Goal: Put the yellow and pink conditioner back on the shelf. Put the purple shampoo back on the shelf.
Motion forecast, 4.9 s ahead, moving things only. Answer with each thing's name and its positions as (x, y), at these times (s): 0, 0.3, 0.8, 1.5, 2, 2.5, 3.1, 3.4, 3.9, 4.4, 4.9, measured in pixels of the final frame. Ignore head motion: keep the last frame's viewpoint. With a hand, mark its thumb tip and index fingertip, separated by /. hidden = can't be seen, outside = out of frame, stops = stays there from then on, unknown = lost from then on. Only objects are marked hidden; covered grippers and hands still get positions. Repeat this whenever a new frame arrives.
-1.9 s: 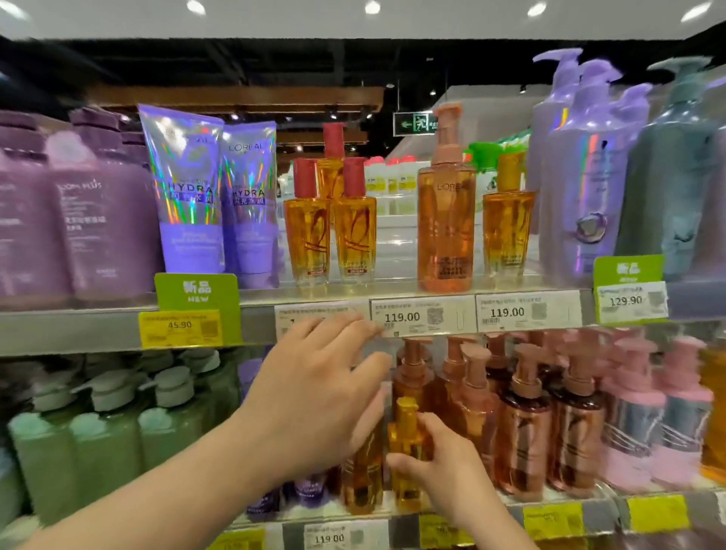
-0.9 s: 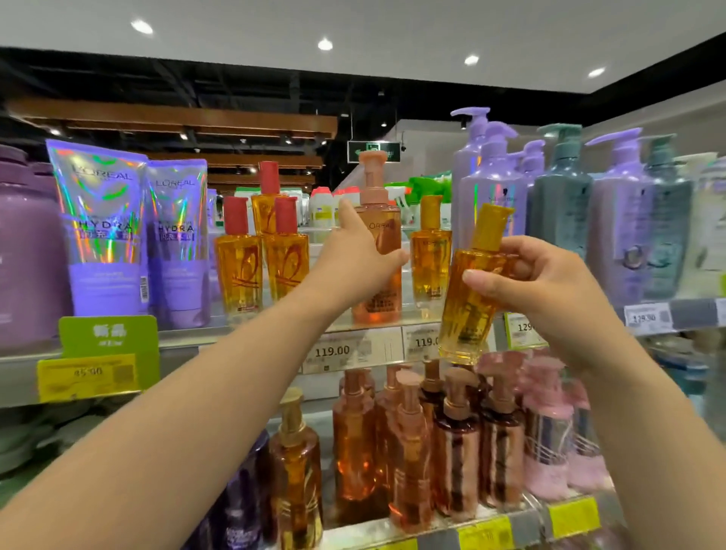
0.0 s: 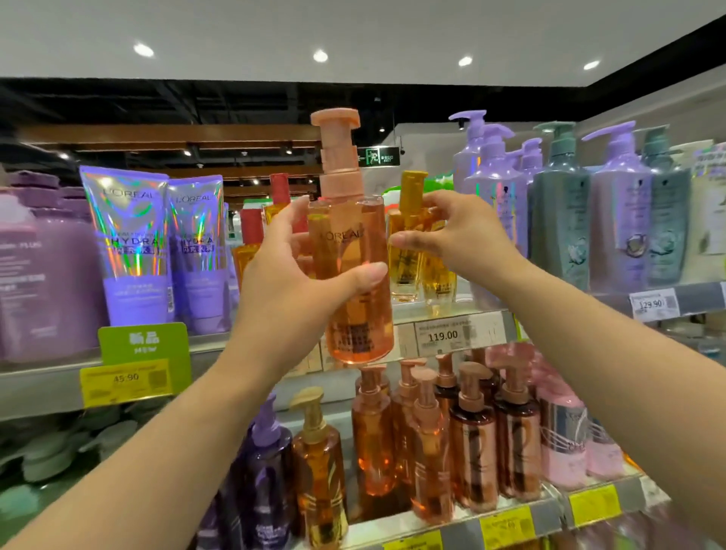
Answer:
small yellow oil bottle with gold cap: (408, 240) (395, 255) stops
peach-pink L'Oreal pump bottle: (349, 255) (358, 335) (393, 455) (384, 447) (389, 446) (379, 448) (395, 450) stops
gray-green Schwarzkopf pump bottle: (560, 218) (560, 218) (560, 218) (560, 218) (560, 218) (560, 218) (560, 218) (560, 218) (560, 218) (572, 223) (573, 225)
left hand: (390, 274)/(312, 192) (398, 360)/(328, 271) (419, 480)/(370, 393) (407, 460)/(362, 410) (409, 473)/(360, 417) (412, 472)/(347, 412) (567, 462)/(496, 369) (685, 380)/(626, 299) (672, 231)/(637, 172) (604, 190)/(574, 148) (598, 192)/(584, 159)
right hand: (389, 235)/(402, 211) (373, 254)/(389, 248) (386, 246)/(408, 227) (444, 413)/(439, 423) (467, 480)/(459, 490) (458, 472)/(451, 485) (555, 407)/(554, 418) (670, 355)/(692, 368) (725, 261)/outside (678, 156)/(680, 136) (622, 182)/(632, 180)

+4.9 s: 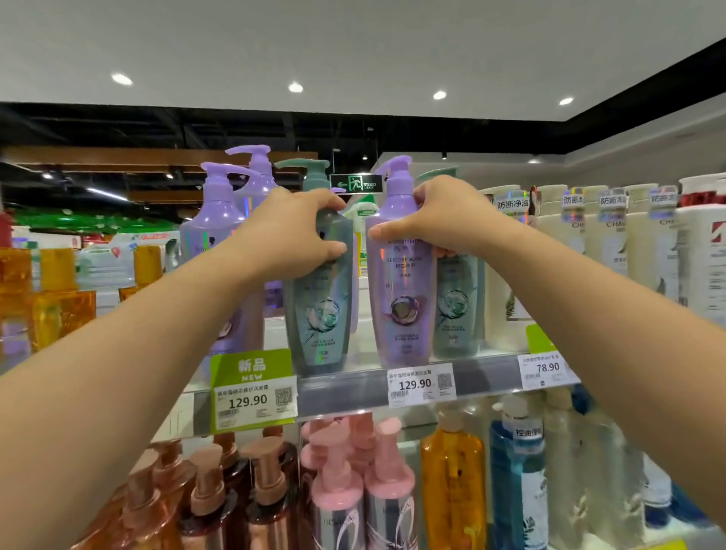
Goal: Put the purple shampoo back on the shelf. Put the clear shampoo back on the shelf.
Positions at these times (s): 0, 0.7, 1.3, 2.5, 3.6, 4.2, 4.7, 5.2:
purple Schwarzkopf pump bottle: (403, 276) (443, 202) (385, 217) (316, 279) (309, 276) stops
gray-green Schwarzkopf pump bottle: (321, 281) (381, 284) (407, 275) stops
left hand: (346, 244)/(342, 203) (399, 244)/(415, 215) (333, 201)/(351, 188) (301, 271)/(299, 259) (490, 486)/(481, 468) outside/(478, 542) outside outside
right hand: (371, 232)/(410, 228) (429, 130)/(446, 136) (365, 147)/(380, 153) (301, 212)/(341, 224) (570, 459)/(569, 463) (576, 542)/(576, 542) outside outside

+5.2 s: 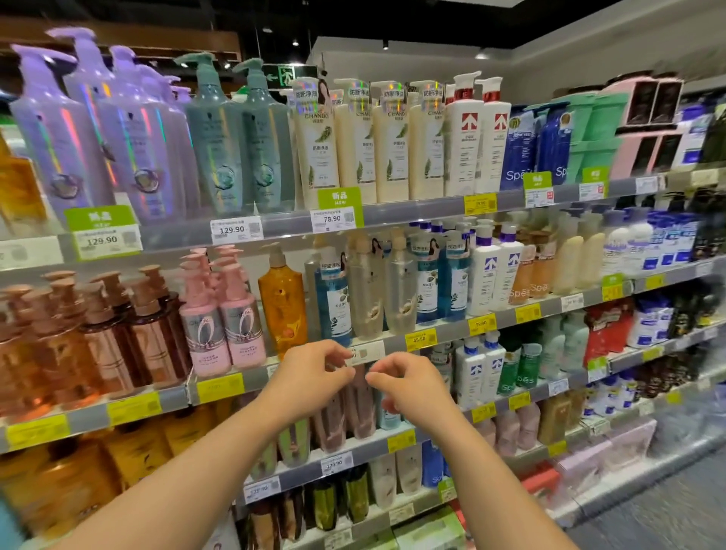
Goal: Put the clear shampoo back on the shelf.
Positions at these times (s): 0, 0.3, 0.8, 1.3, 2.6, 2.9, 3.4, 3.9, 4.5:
blue shampoo bottle with white pump: (334, 301) (334, 301) (335, 304) (331, 309) (409, 284) (415, 278) (409, 287) (408, 285) (393, 271)
clear shampoo bottle with beige pump: (400, 289) (400, 289) (400, 289) (403, 288) (451, 261) (480, 259) (478, 264) (447, 270) (363, 289)
left hand: (353, 365)/(352, 352) (335, 344)/(333, 324) (350, 303)/(337, 263) (354, 280)/(323, 253) (430, 272)/(432, 223) (434, 270)/(437, 228) (425, 268)/(416, 233) (412, 263)/(414, 235) (343, 288)/(348, 256)
right hand: (367, 372)/(371, 376) (365, 350)/(367, 350) (401, 290)/(414, 274) (384, 264)/(403, 250) (448, 256)/(449, 229) (475, 257)/(475, 231) (475, 259)/(470, 231) (442, 263)/(436, 237) (355, 286)/(351, 252)

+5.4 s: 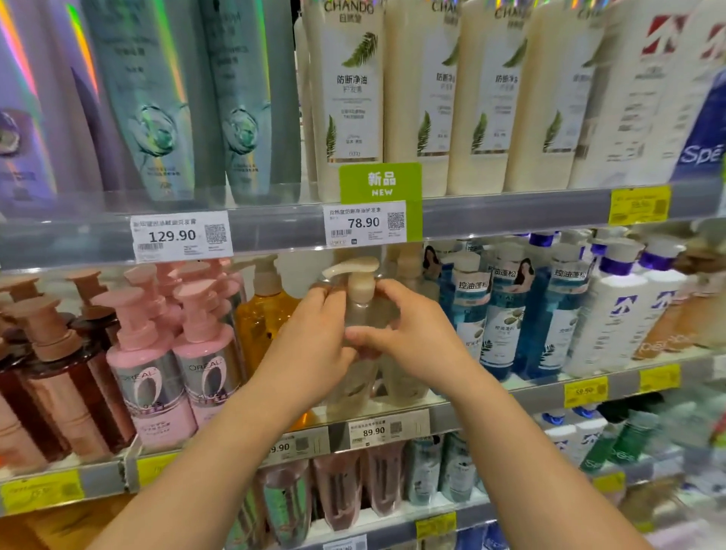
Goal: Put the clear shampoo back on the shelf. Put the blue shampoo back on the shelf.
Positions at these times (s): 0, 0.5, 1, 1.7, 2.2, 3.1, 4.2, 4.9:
blue shampoo bottle with white pump: (465, 318) (465, 318) (465, 318) (465, 318) (465, 318) (465, 318) (499, 326) (511, 321)
second clear shampoo bottle with beige pump: (403, 357) (408, 339) (407, 339) (404, 336) (403, 323) stops
second blue shampoo bottle with white pump: (505, 315) (505, 315) (505, 315) (505, 315) (505, 315) (505, 315) (504, 318) (522, 320)
left hand: (362, 343)/(350, 297) (374, 303)/(334, 291) (366, 294)/(343, 301) (348, 283)/(324, 280) (285, 297)/(254, 291) (344, 321)/(319, 313) (496, 301)/(459, 298) (501, 304)/(466, 299)
right hand: (342, 334)/(358, 288) (396, 291)/(422, 276) (376, 313)/(419, 289) (376, 309)/(418, 285) (386, 304)/(394, 285) (406, 305)/(400, 305) (489, 289)/(496, 240) (499, 300)/(499, 239)

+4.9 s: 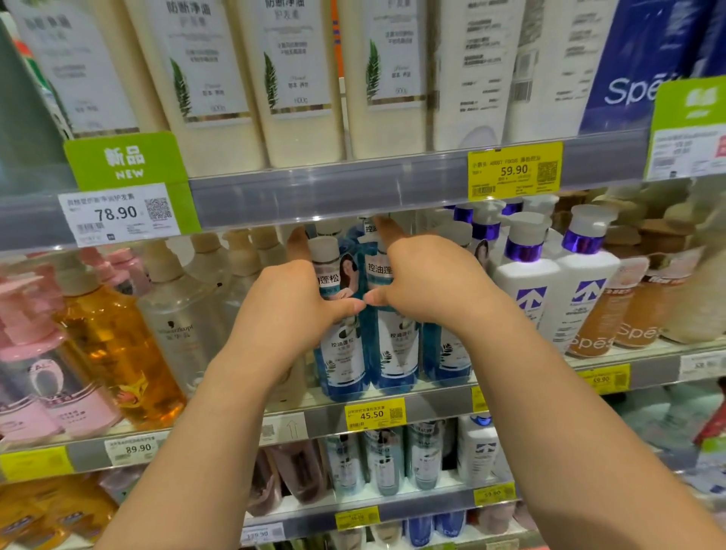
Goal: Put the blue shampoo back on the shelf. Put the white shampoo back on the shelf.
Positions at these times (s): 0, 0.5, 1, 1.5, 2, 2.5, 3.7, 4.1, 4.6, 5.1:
blue shampoo bottle with white pump: (337, 327) (320, 269) stops
second blue shampoo bottle with white pump: (392, 318) (384, 264) stops
third blue shampoo bottle with white pump: (450, 312) (450, 312) (460, 314) (467, 315) (451, 255) stops
white pump bottle with red arrow: (554, 62) (554, 62) (554, 62) (554, 62) (554, 62) (554, 62) (565, 6) (569, 2) stops
cream Chando pump bottle 3: (295, 70) (295, 70) (295, 70) (295, 70) (295, 70) (295, 70) (295, 70) (295, 70) (295, 70) (283, 29)
cream Chando pump bottle 4: (386, 68) (386, 68) (386, 68) (386, 68) (386, 68) (386, 68) (382, 45) (387, 29) (382, 15) outside
left hand: (365, 299)/(318, 294) (377, 294)/(323, 229) (454, 291)/(442, 232) (456, 289)/(447, 226) (473, 252)/(445, 198) (391, 87)/(393, 75) outside outside outside outside
right hand: (363, 294)/(377, 218) (464, 241)/(462, 222) (454, 281)/(460, 248) (458, 282)/(462, 234) (481, 255)/(473, 223) (489, 82)/(486, 60) outside outside outside outside

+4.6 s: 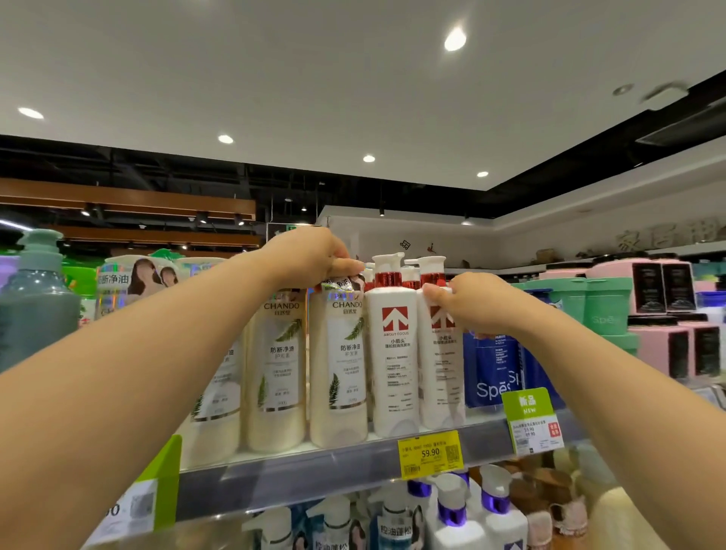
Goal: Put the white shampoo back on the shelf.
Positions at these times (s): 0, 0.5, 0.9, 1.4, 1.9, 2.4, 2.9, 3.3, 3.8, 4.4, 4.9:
second gray-green Schwarzkopf pump bottle: (36, 308) (36, 308) (36, 308) (36, 308) (36, 308) (36, 308) (36, 308) (36, 308) (36, 308) (14, 367) (36, 364)
cream Chando pump bottle 1: (127, 289) (127, 289) (127, 289) (127, 289) (127, 289) (127, 289) (127, 289) (128, 364) (120, 362) stops
cream Chando pump bottle 2: (212, 386) (212, 386) (212, 386) (212, 386) (209, 360) (211, 360) (209, 362) (187, 353) stops
left hand: (366, 265)/(342, 280) (335, 251)/(314, 257) (299, 270)/(283, 273) (299, 257)/(288, 270) (277, 241)/(253, 258) (244, 263)/(241, 271) (248, 262)/(243, 269) (169, 249)/(150, 277) (167, 246)/(157, 270) (83, 213)/(89, 217) (80, 232)/(57, 249)
right hand: (423, 290)/(448, 315) (429, 305)/(437, 287) (436, 303)/(442, 283) (387, 276)/(388, 268) (291, 322)/(299, 293) (272, 333)/(284, 278) (275, 329)/(279, 282) (219, 331)/(216, 295) (197, 340)/(204, 297) (150, 362)/(147, 328) (81, 383)/(85, 347)

